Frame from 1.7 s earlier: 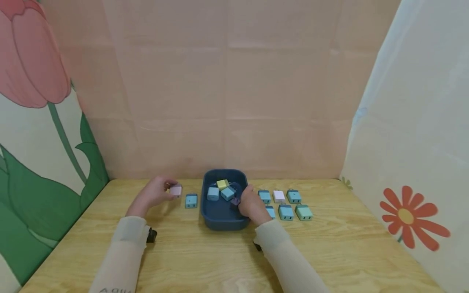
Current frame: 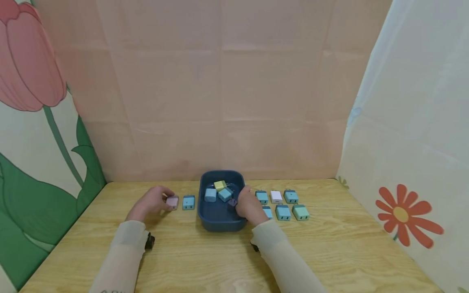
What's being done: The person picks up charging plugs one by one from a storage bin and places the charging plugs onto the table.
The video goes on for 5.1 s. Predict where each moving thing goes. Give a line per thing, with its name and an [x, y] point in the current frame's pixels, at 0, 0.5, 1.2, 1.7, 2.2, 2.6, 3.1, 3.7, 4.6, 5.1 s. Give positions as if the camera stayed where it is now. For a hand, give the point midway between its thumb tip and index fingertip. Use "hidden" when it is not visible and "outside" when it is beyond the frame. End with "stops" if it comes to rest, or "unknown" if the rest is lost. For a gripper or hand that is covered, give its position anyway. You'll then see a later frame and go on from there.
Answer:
left hand: [186, 202] [187, 201] [194, 192] [215, 192] [227, 201] [238, 206] [245, 207] stops

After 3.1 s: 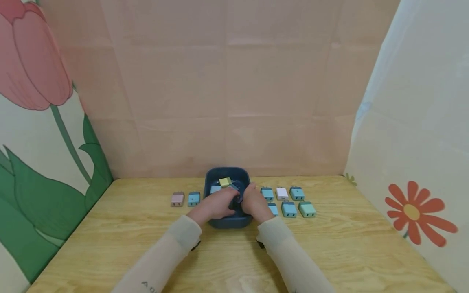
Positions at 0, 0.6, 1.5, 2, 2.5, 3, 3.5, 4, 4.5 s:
dark purple charging plug: [239, 199] [236, 203] [236, 206] stops

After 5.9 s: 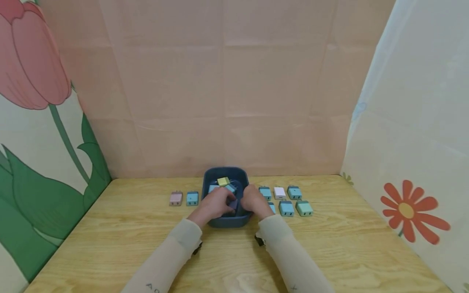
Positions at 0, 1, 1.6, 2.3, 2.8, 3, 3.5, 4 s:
dark purple charging plug: [232, 203] [219, 188] [192, 178] [158, 189] [159, 194] [159, 195] [161, 197] [162, 198]
left hand: [248, 206] [234, 189] [206, 178] [173, 190] [172, 196] stops

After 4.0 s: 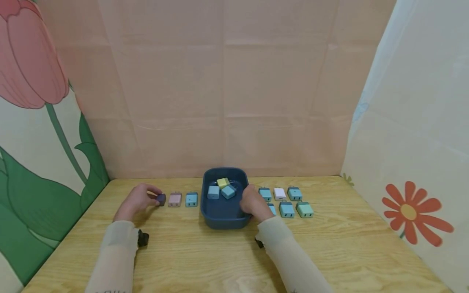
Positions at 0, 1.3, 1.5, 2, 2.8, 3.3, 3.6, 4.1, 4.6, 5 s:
light blue charging plug: [213, 192] [213, 192] [213, 192] [213, 192] [213, 192] [216, 196] [218, 198] [221, 202] stops
left hand: [171, 199] [176, 190] [179, 188] [207, 184] [230, 193] [232, 196] [231, 194] [234, 202] [237, 205] [237, 204]

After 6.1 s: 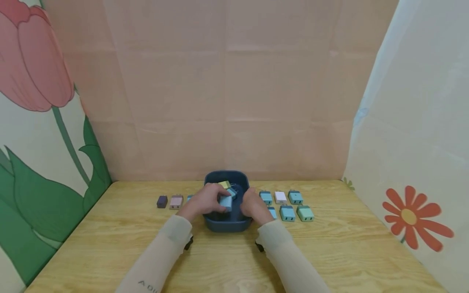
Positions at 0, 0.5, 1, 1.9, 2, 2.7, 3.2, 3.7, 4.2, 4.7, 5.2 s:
light blue charging plug: [226, 202] [222, 201] [214, 198] [187, 198] [185, 204] [189, 217] stops
left hand: [241, 203] [238, 202] [230, 199] [204, 200] [201, 205] [203, 217] [202, 219] [203, 219] [204, 216] stops

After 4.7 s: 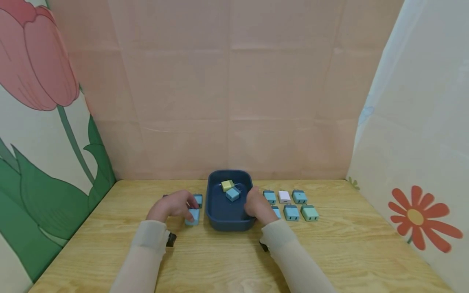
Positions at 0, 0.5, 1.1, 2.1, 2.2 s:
left hand: [208, 215] [209, 214] [211, 207] [229, 193] [235, 194]

